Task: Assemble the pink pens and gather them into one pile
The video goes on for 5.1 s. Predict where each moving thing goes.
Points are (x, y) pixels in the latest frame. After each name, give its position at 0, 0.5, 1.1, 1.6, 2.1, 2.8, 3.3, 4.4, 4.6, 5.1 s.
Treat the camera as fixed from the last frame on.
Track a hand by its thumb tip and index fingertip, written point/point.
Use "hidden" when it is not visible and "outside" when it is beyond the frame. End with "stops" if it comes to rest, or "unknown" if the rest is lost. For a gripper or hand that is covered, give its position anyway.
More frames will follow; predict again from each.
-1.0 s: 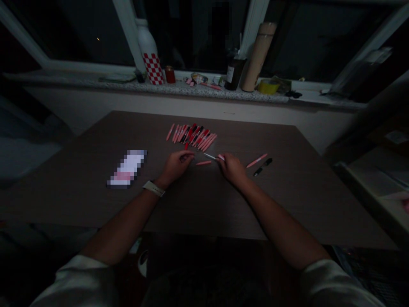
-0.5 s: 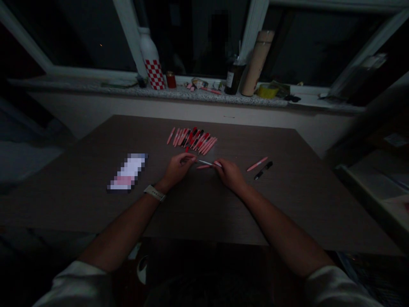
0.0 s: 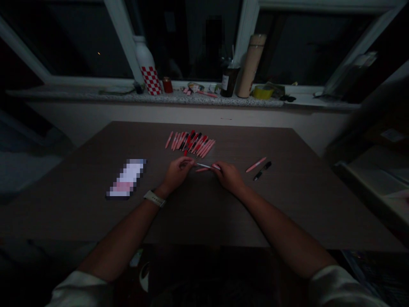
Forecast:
pink pen: (213, 167) (212, 169) (214, 163) (216, 163) (212, 166) (210, 170) (205, 169) (219, 164) (217, 166) (217, 168)
pink pen barrel: (203, 170) (203, 170) (203, 170) (203, 170) (203, 170) hidden hidden (195, 159) stops
right hand: (212, 168)/(212, 168) (211, 170)/(210, 170) (212, 166)/(212, 165) (213, 165)/(214, 167) (210, 169)/(211, 169) (208, 172)/(208, 170) (205, 172)/(204, 172) (217, 164)/(215, 170) (216, 166)/(214, 171) (215, 168)/(213, 172)

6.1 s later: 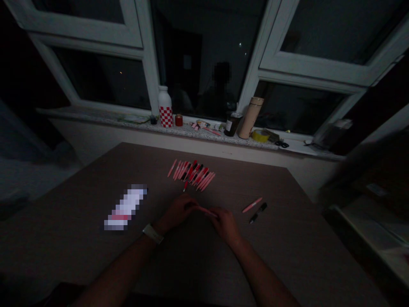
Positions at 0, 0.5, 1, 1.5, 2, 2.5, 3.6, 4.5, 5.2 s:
pink pen: (208, 211) (207, 212) (208, 212) (208, 214) (208, 213) (208, 215) (207, 213) (208, 192) hidden
left hand: (199, 207)/(198, 206) (197, 203)/(197, 206) (199, 208)/(199, 208) (199, 207)/(198, 212) (199, 208)/(199, 211) (199, 208)/(198, 212) (201, 209)/(203, 209) (197, 192)/(198, 191) (206, 177)/(205, 175)
right hand: (209, 215)/(206, 213) (208, 214)/(205, 214) (207, 214)/(205, 213) (205, 217)/(204, 215) (206, 217)/(204, 215) (204, 218)/(202, 215) (205, 217)/(204, 213) (225, 200)/(226, 194) (220, 202)/(221, 197)

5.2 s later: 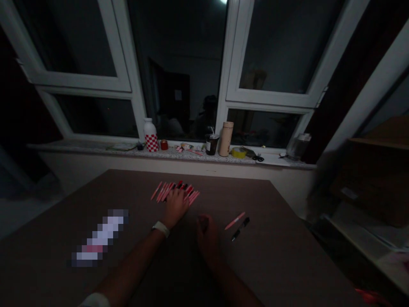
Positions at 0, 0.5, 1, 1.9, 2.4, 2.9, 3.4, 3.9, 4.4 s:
pink pen: (235, 221) (235, 221) (236, 220) (222, 216) (196, 220) (197, 220) (194, 226) stops
left hand: (188, 197)/(188, 194) (222, 224)/(221, 225) (214, 228)/(215, 227) (210, 218)/(211, 220) (180, 224)/(180, 225) (180, 223)/(180, 229) (180, 224)/(179, 231) (181, 224)/(182, 229) (179, 221)/(179, 231)
right hand: (200, 221)/(201, 216) (208, 222)/(210, 221) (210, 219)/(213, 218) (209, 218)/(212, 218) (198, 217)/(199, 223) (200, 218)/(201, 221) (195, 226)/(197, 226) stops

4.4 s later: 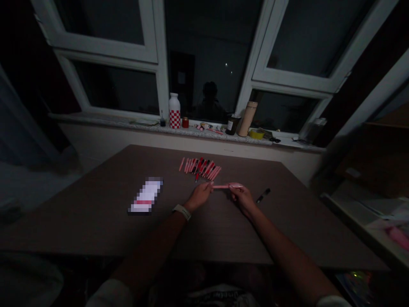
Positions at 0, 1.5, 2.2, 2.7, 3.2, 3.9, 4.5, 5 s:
pink pen: (226, 187) (227, 188) (222, 194) (222, 192) (227, 191) (230, 193) (228, 196) (230, 193)
pink pen barrel: hidden hidden hidden (216, 189) (207, 182) (208, 186) (215, 191) hidden
left hand: (213, 184)/(212, 192) (216, 183)/(214, 192) (219, 186)/(212, 195) (216, 184)/(211, 191) (207, 176)/(205, 180) (207, 185)/(206, 185) (220, 191)/(219, 189) (216, 189)/(216, 189)
right hand: (230, 187)/(229, 186) (229, 189)/(229, 188) (222, 197)/(217, 193) (223, 195)/(219, 195) (226, 191)/(223, 192) (229, 194)/(227, 193) (225, 196)/(220, 195) (227, 194)/(223, 191)

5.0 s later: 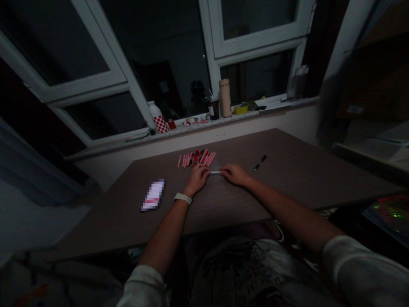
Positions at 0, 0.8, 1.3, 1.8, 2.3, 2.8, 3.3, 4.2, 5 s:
left hand: (209, 172)/(210, 172) (208, 177)/(208, 177) (218, 176)/(217, 173) (212, 172)/(213, 170) (214, 175)/(213, 172) (215, 176)/(214, 173) (215, 175)/(214, 172) (210, 174)/(211, 172) (209, 172)/(211, 171)
right hand: (221, 173)/(218, 172) (224, 168)/(223, 166) (217, 176)/(214, 174) (221, 168)/(221, 165) (222, 162)/(226, 162) (219, 168)/(223, 163) (222, 164)/(226, 163) unknown

